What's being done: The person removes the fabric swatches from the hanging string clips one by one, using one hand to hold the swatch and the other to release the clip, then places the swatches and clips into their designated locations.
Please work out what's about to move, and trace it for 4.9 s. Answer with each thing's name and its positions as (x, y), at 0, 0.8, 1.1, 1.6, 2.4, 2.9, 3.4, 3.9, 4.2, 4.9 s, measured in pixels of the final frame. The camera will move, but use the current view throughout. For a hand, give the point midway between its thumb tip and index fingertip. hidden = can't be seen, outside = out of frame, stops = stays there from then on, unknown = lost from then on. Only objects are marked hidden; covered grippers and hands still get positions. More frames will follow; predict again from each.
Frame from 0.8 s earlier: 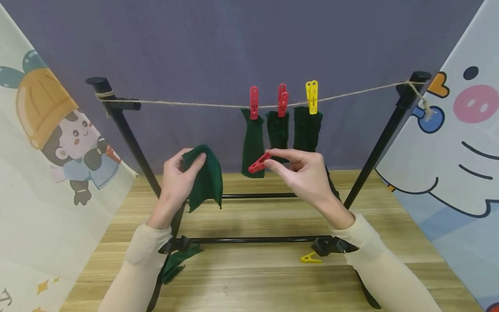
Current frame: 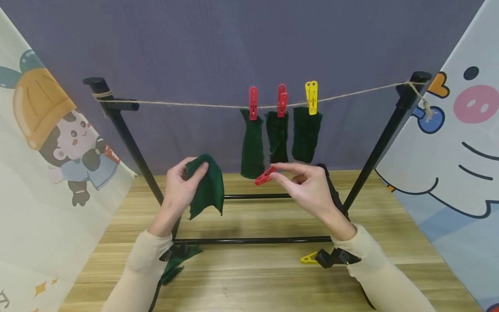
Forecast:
wide dark green fabric swatch: (207, 185) (209, 198) (210, 203) (211, 207) (205, 225) (199, 237) (198, 249) (198, 258) (199, 264) (198, 270)
red plastic clothespin: (265, 176) (270, 189) (273, 192) (284, 198) (293, 217) (293, 228) (294, 240) (295, 248) (293, 254) (295, 254)
left hand: (208, 165) (211, 179) (211, 185) (211, 195) (205, 217) (200, 230) (200, 244) (202, 250) (205, 249) (204, 256)
right hand: (275, 173) (280, 185) (284, 189) (294, 196) (303, 214) (301, 225) (301, 236) (299, 248) (300, 254) (304, 254)

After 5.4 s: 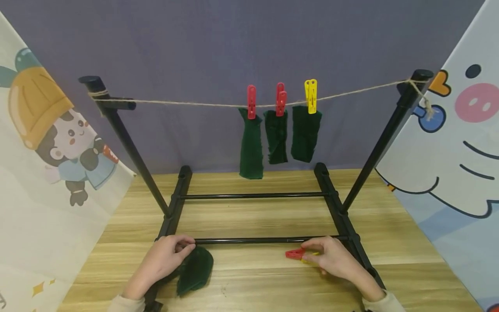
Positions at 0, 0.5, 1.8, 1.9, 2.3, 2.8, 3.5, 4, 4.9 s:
left hand: (195, 249) (197, 247) (202, 236) (203, 234) (206, 229) (210, 223) (215, 214) (216, 208) (220, 197)
right hand: (304, 254) (307, 256) (309, 242) (309, 238) (307, 228) (304, 220) (300, 208) (299, 199) (299, 189)

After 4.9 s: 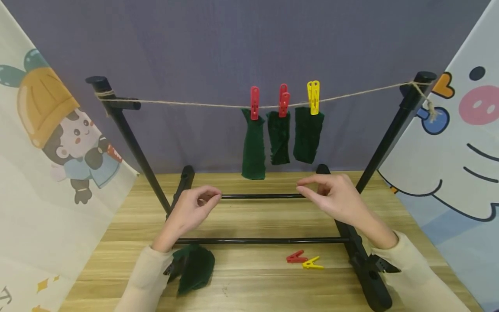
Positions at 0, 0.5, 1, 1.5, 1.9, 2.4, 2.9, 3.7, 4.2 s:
left hand: (222, 197) (227, 190) (229, 177) (233, 168) (238, 159) (248, 146) (254, 137) (259, 128) (255, 127)
right hand: (301, 189) (298, 176) (292, 166) (288, 158) (283, 144) (274, 125) (265, 106) (254, 87) (257, 96)

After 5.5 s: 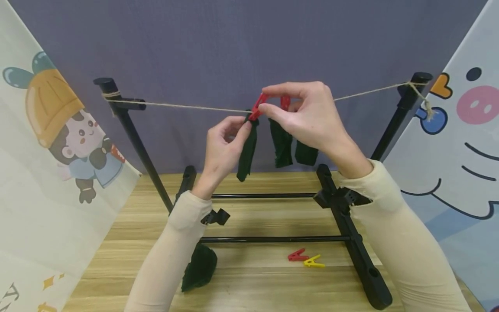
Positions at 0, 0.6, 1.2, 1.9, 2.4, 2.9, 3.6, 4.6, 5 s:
narrow dark green fabric swatch: (249, 148) (247, 149) (246, 151) (242, 154) (238, 159) (237, 163) (234, 168) (231, 177) (231, 184)
red plastic clothespin: (258, 107) (259, 108) (265, 95) (269, 95) (272, 111) (275, 123) (276, 137) (276, 156) (277, 163)
left hand: (253, 123) (253, 124) (251, 129) (246, 133) (242, 139) (239, 145) (236, 149) (232, 161) (232, 166)
right hand: (264, 100) (265, 99) (274, 87) (280, 87) (282, 106) (286, 120) (286, 135) (287, 154) (287, 161)

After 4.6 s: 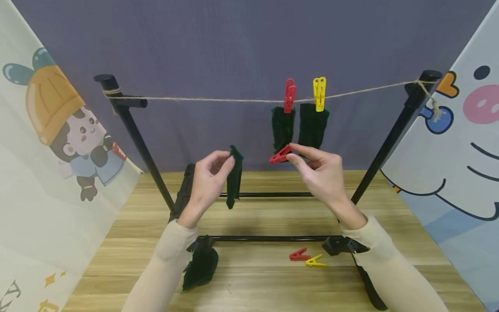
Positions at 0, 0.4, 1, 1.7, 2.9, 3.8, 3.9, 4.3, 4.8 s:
narrow dark green fabric swatch: (235, 177) (234, 183) (231, 195) (226, 212) (221, 227) (215, 242) (214, 244) (215, 251) (214, 257)
red plastic clothespin: (281, 155) (281, 162) (285, 175) (290, 190) (295, 212) (291, 227) (291, 230) (288, 239) (285, 249)
left hand: (236, 160) (235, 166) (235, 176) (228, 193) (228, 208) (222, 226) (221, 228) (219, 238) (219, 250)
right hand: (292, 153) (292, 160) (296, 174) (301, 190) (304, 211) (300, 225) (299, 227) (294, 239) (291, 250)

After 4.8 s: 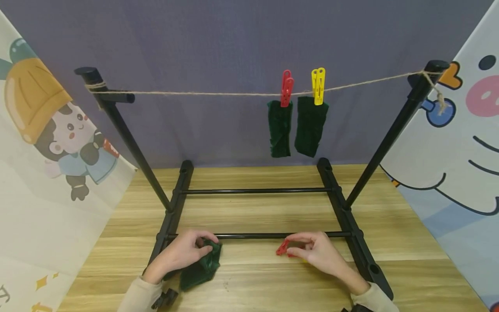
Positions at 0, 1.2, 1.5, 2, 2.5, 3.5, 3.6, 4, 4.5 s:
left hand: (216, 249) (220, 254) (218, 248) (216, 237) (221, 228) (229, 216) (229, 215) (233, 210) (236, 203)
right hand: (290, 248) (292, 254) (294, 250) (297, 241) (300, 229) (299, 210) (299, 207) (297, 200) (298, 191)

